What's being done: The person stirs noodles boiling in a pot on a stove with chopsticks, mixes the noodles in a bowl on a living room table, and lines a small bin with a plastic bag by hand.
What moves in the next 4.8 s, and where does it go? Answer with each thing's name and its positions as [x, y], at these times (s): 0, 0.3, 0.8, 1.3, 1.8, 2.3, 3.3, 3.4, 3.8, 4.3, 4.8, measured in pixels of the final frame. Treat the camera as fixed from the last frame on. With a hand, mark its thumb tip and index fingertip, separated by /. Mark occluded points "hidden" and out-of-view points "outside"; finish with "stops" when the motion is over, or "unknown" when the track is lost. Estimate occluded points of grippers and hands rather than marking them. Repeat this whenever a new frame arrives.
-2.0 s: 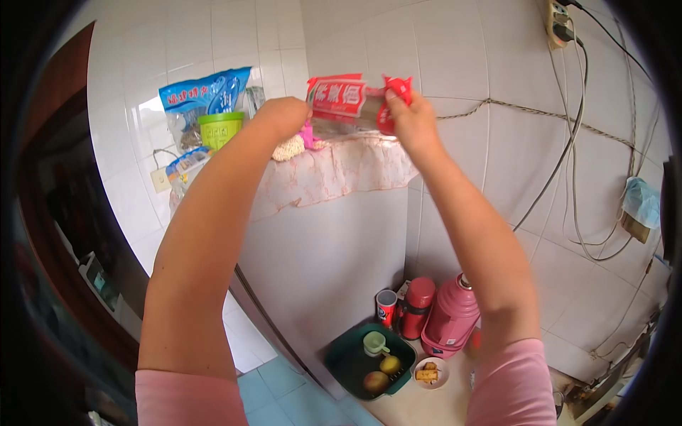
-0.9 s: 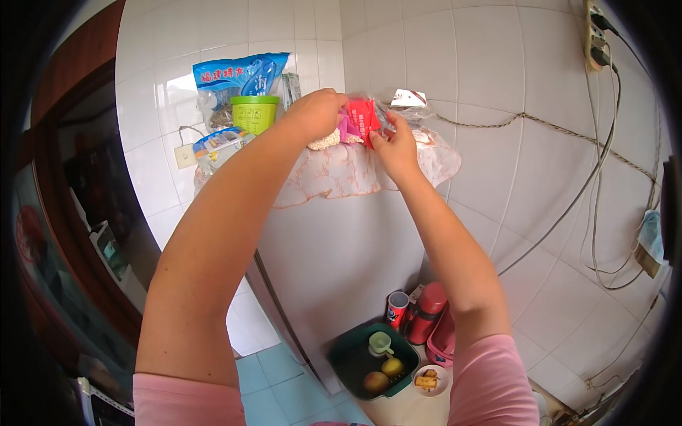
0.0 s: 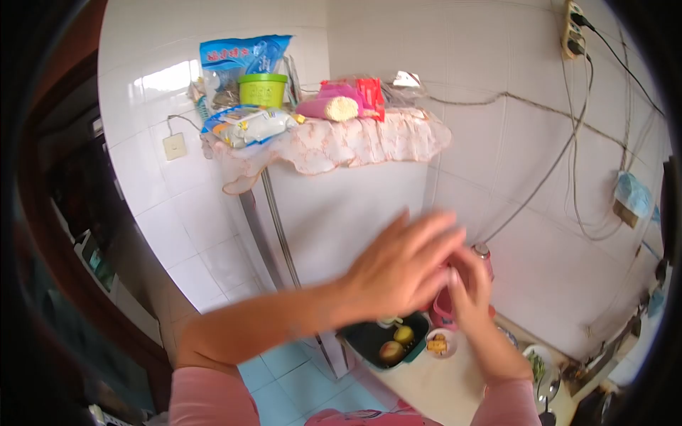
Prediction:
left hand: [440, 277]/[456, 230] [336, 327]/[398, 325] outside unknown
right hand: [451, 275]/[453, 247] [454, 409]/[455, 390] unknown

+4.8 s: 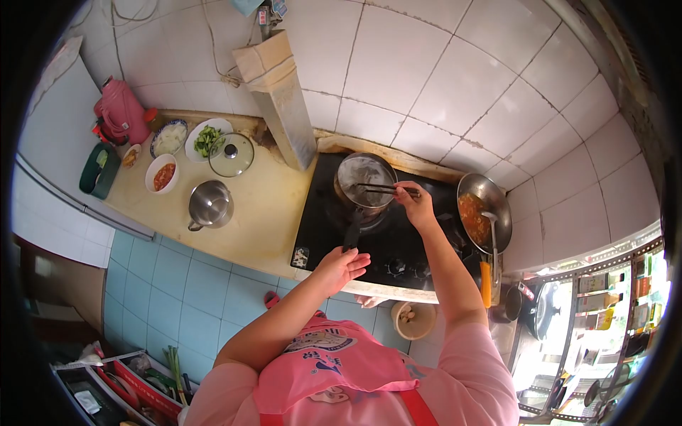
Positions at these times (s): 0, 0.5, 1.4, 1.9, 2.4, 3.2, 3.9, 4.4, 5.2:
pair of dark chopsticks: [386, 189] [401, 186] [382, 182] [387, 190] [396, 232] [214, 216] [183, 192] [180, 186] [180, 186]
white bowl of tomato sauce: [162, 175] [162, 175] [162, 175] [162, 175] [162, 175] [162, 175] [162, 175] [163, 174] [142, 184]
left hand: [356, 248]/[356, 250] [355, 251]/[355, 252] [350, 253]/[351, 256] [339, 257]/[343, 254] [337, 258]/[342, 256] [225, 244]/[235, 242] [156, 206]/[163, 208] [155, 181]/[158, 182] [120, 194]/[128, 187]
right hand: [398, 188]/[395, 186] [409, 186]/[409, 184] [403, 180]/[401, 178] [402, 190]/[399, 188] [404, 249]/[402, 242] [234, 258]/[219, 248] [191, 225]/[184, 215] [177, 222]/[176, 198] [149, 202]/[167, 187]

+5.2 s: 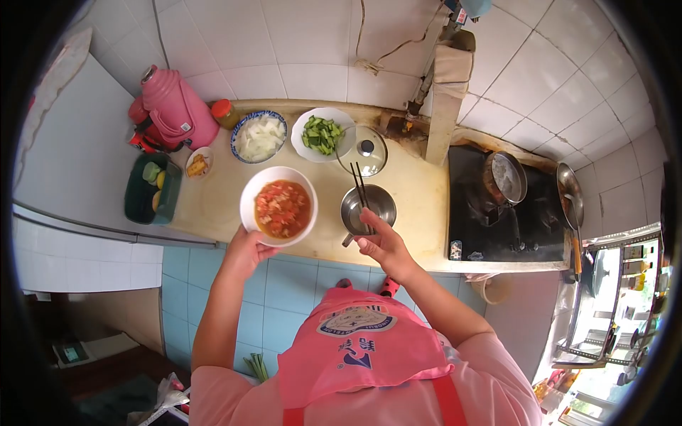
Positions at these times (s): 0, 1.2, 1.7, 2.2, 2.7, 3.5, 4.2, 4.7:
pair of dark chopsticks: [361, 198] [361, 198] [361, 198] [370, 206] [419, 210] [434, 214] [405, 230] [521, 267]
white bowl of tomato sauce: [279, 207] [432, 212] stops
steel cup with handle: [368, 210] [368, 210] [368, 210] [368, 211] [356, 206] [289, 185] stops
left hand: [263, 231]/[263, 216] [410, 221]/[397, 202] [338, 213]/[331, 208] [356, 241]/[355, 243] [338, 234]/[340, 238] [291, 215]/[296, 221] [403, 243]/[409, 239] [511, 255]/[514, 243]
right hand: [362, 241]/[367, 212] [444, 234]/[448, 213] [440, 238]/[435, 240] [377, 245]/[368, 251] [415, 251]/[407, 255] [428, 247]/[419, 249] [421, 276]/[411, 285] [508, 299]/[520, 282]

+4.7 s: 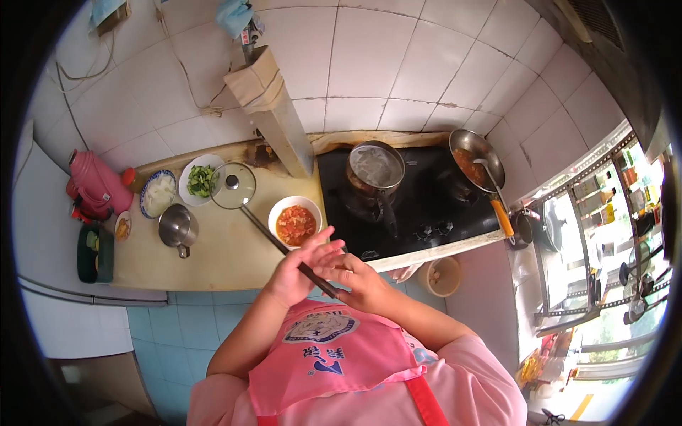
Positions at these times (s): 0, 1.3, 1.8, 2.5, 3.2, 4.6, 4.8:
pair of dark chopsticks: [289, 252] [397, 160] [417, 169] [421, 149] [416, 169] [425, 169] [427, 168]
left hand: [308, 243]/[331, 229] [291, 267]/[308, 264] [304, 262]/[319, 260] stops
right hand: [331, 293]/[319, 270] [402, 156]/[401, 157] [419, 156]/[419, 158] [419, 150]/[421, 148] [424, 161]/[422, 164] [427, 167]/[429, 165] [424, 168]/[426, 169]

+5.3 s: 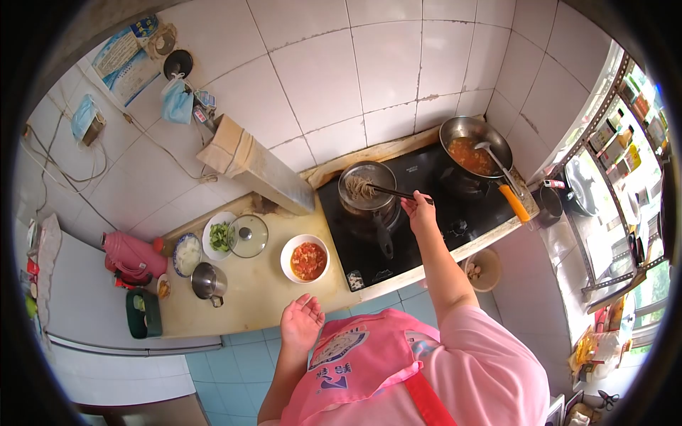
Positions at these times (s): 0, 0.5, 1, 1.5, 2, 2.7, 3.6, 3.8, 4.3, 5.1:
pair of dark chopsticks: [394, 193] [407, 180] [383, 195] [393, 199] [400, 211] [384, 238] [389, 234] [389, 235] [384, 236] [379, 238]
right hand: [416, 191]/[416, 194] [430, 180]/[429, 183] [393, 197]/[396, 195] [407, 199]/[408, 200] [414, 227]/[412, 221] [396, 255]/[391, 248] [403, 255]/[400, 246] [402, 255]/[399, 247] [397, 257]/[394, 248] [395, 259]/[390, 252]

